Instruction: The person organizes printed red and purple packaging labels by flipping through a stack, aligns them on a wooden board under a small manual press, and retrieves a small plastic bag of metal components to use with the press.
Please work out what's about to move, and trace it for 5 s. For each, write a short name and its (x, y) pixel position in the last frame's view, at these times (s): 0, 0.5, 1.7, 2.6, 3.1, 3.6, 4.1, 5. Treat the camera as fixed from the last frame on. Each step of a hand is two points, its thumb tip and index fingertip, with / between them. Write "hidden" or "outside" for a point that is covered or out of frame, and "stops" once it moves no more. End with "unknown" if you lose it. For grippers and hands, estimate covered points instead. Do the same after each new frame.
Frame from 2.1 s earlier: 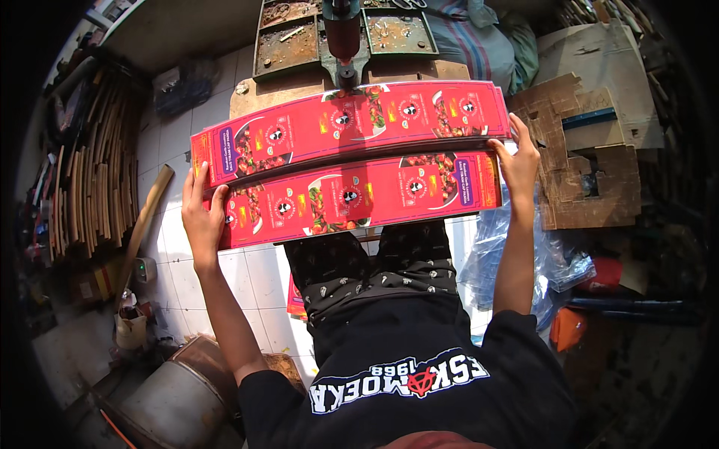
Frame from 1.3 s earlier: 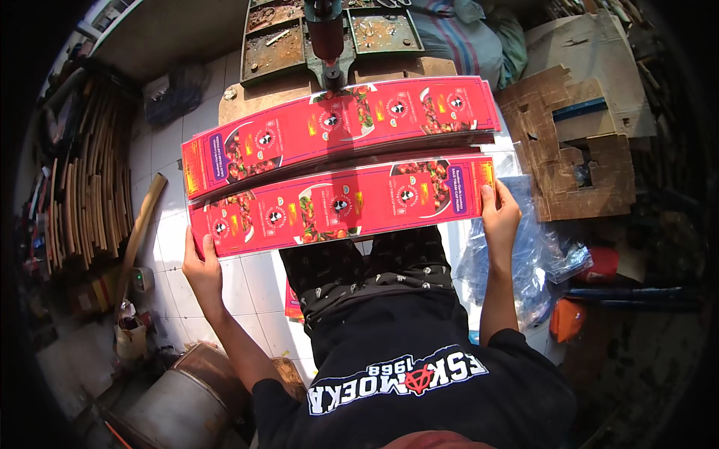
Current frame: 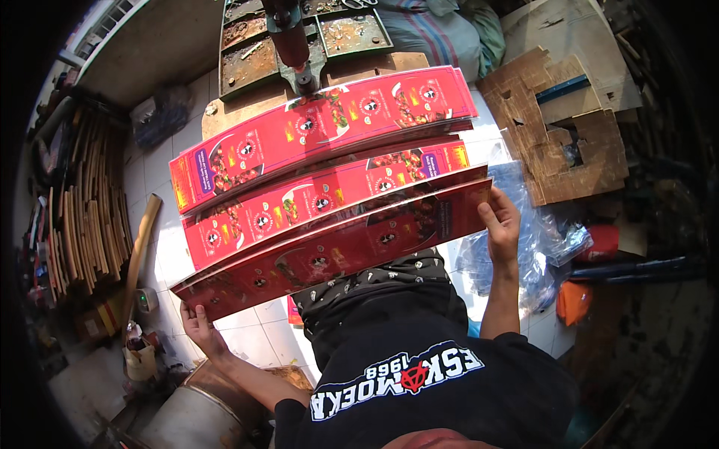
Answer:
bundle of red printed labels: (337, 247) (336, 228) (336, 248) (339, 242) (342, 239) (337, 234) (344, 248) (334, 234)
left hand: (198, 305)/(190, 291) (196, 276)/(194, 268) (193, 296)/(185, 287) (203, 284)/(193, 274) (212, 298)/(195, 287) (207, 289)/(192, 282) (216, 307)/(189, 293) (199, 292)/(170, 275)
right hand: (484, 203)/(479, 186) (480, 187)/(477, 183) (479, 212)/(481, 201) (479, 198)/(485, 185) (488, 202)/(498, 182) (481, 198)/(489, 179) (489, 217)/(494, 194) (495, 181)/(498, 162)

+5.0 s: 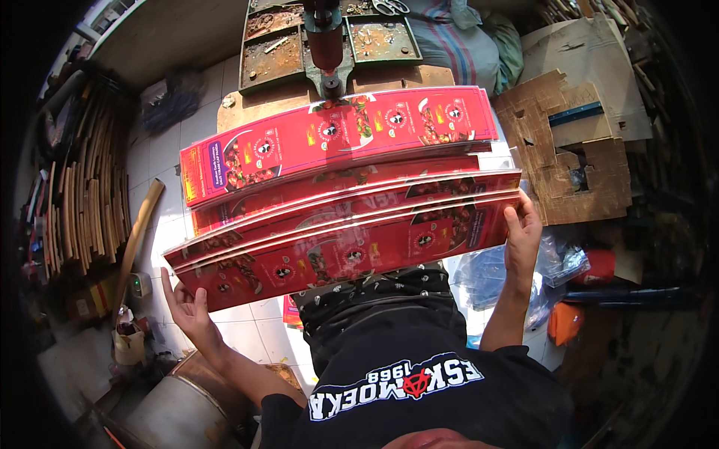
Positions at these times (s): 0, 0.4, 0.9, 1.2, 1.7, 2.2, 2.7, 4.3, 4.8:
bundle of red printed labels: (346, 241) (321, 222) (321, 212) (323, 213) (295, 80) (352, 141) (334, 135) hidden hidden
thin stack of red printed labels: (337, 185) (337, 185) (337, 185) (337, 185) (337, 185) (337, 185) (337, 185) (334, 199) (324, 131)
left hand: (201, 288)/(173, 267) (188, 248)/(170, 237) (192, 244)/(177, 235) (187, 245)/(177, 235) (180, 265)/(163, 261) (203, 223)/(198, 207) (250, 191)/(237, 172) (187, 241)/(184, 223) (191, 169)/(185, 161)
right hand: (507, 204)/(512, 185) (506, 188)/(508, 166) (490, 185)/(524, 145) (301, 210)/(306, 189) (310, 50)/(316, 45) (463, 142)/(444, 128) (383, 131)/(368, 142) (528, 169)/(526, 157) (487, 112)/(477, 106)

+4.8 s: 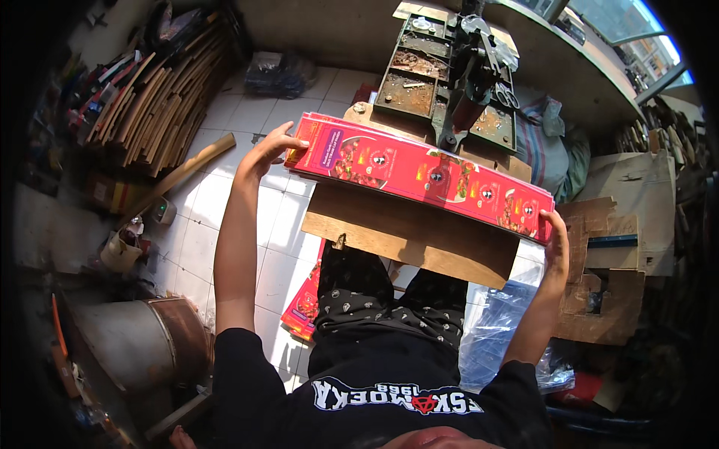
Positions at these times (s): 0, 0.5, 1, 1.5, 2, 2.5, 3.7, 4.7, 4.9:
thick stack of red printed labels: (425, 175) (431, 178) (424, 214) (428, 208) (436, 195) (429, 192) (420, 184) (428, 222) (420, 234)
left hand: (304, 141)/(293, 131) (320, 145)/(317, 129) (292, 200)/(277, 161) (282, 183)/(280, 158) (267, 193)/(281, 151) (275, 179)/(283, 167) (247, 215)/(281, 175) (277, 136)/(290, 176) (297, 149)/(291, 185)
right hand: (547, 212)/(541, 205) (545, 213)/(543, 200) (549, 267)/(558, 233) (564, 249)/(562, 234) (576, 254)/(561, 225) (564, 249)/(558, 238) (582, 274)/(555, 235) (578, 218)/(540, 225) (561, 228)/(531, 240)

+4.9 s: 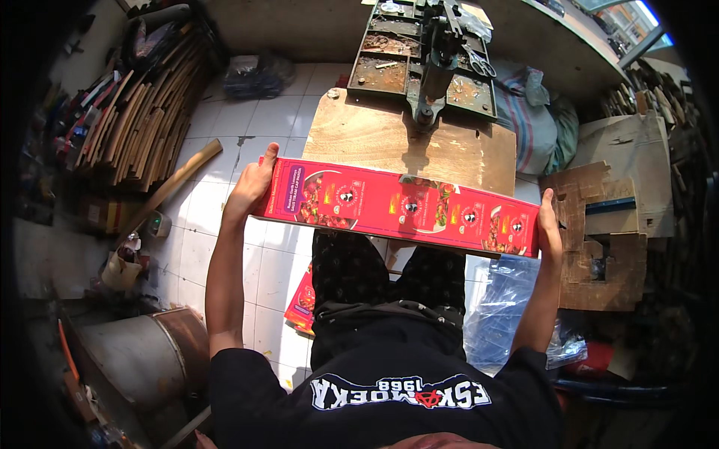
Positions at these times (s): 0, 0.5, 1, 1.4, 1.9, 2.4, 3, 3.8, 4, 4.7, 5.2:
thick stack of red printed labels: (401, 207) (388, 226) (385, 234) (403, 236) (422, 243) (417, 221) (396, 231) (386, 243) (394, 237) (398, 216) (398, 216)
clear plastic bag of metal eyelets: (474, 20) (474, 20) (474, 20) (474, 20) (474, 20) (474, 20) (474, 20) (445, 10) (495, 8) (559, 70) (530, 110)
left hand: (271, 142)/(272, 179) (265, 158)/(273, 190) (263, 163)/(271, 195) (281, 158)/(280, 196) (283, 159)/(284, 193) (284, 154)/(283, 190) (272, 161)/(276, 196) (269, 164)/(269, 195) (276, 158)/(268, 180) (531, 107)/(518, 86) (507, 123)/(515, 135)
right hand: (552, 189)/(522, 205) (534, 195)/(513, 216) (533, 197)/(510, 223) (540, 204)/(518, 210) (545, 206)/(518, 218) (542, 198)/(519, 207) (535, 200)/(515, 215) (459, 21)/(460, 14) outside (590, 19)/(587, 32) (523, 50)/(526, 61)

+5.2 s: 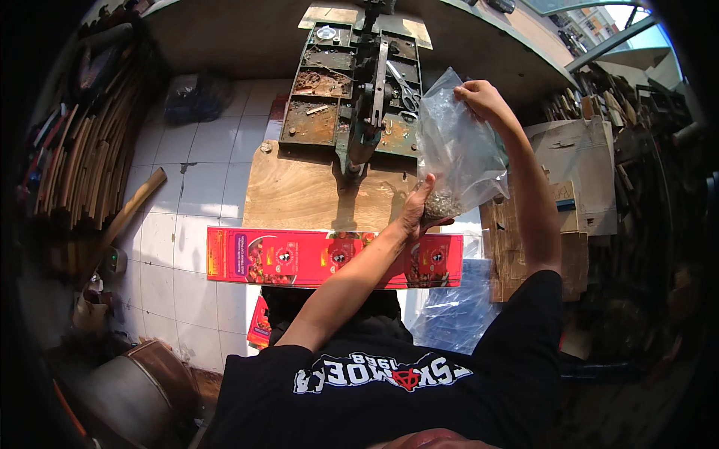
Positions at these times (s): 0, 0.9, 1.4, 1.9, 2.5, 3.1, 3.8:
clear plastic bag of metal eyelets: (458, 148) (439, 137) (436, 130) (436, 125) (439, 125) (443, 120) (442, 118)
left hand: (430, 174)/(441, 177) (420, 153)/(446, 167) (432, 153)/(451, 165) (422, 145)/(447, 144) (420, 143)/(437, 137) stops
right hand: (455, 90)/(458, 101) (413, 83)/(426, 92) (480, 111)/(457, 117) (461, 123)/(454, 126) (464, 120)/(457, 123) (466, 114)/(460, 119) (469, 122)/(468, 129)

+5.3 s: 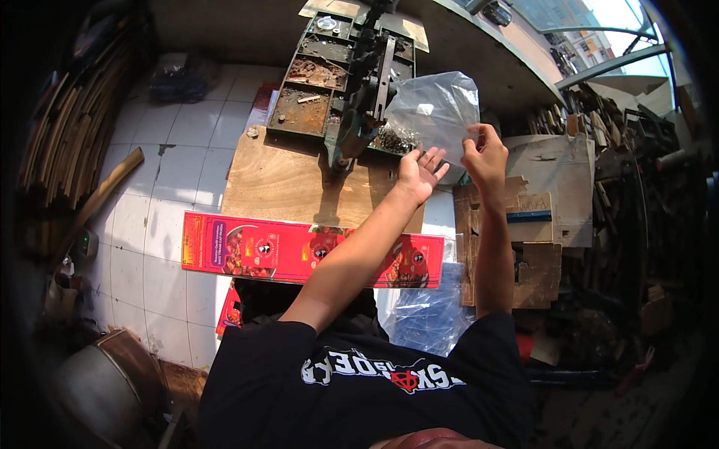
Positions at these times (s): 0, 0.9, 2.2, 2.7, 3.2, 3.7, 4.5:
clear plastic bag of metal eyelets: (433, 119) (437, 120) (436, 119) (442, 124) (439, 134) stops
left hand: (417, 147)/(425, 146) (422, 140)/(411, 135) (415, 144)/(423, 140) (411, 142)/(416, 142) (412, 142)/(411, 139) (394, 135)/(381, 127) (388, 117)/(387, 121)
right hand: (470, 141)/(471, 131) (474, 139)/(474, 137) (472, 134)/(473, 129) (481, 146)/(482, 139) (463, 176)/(465, 163) (479, 161)/(474, 154) (476, 159)/(471, 153)

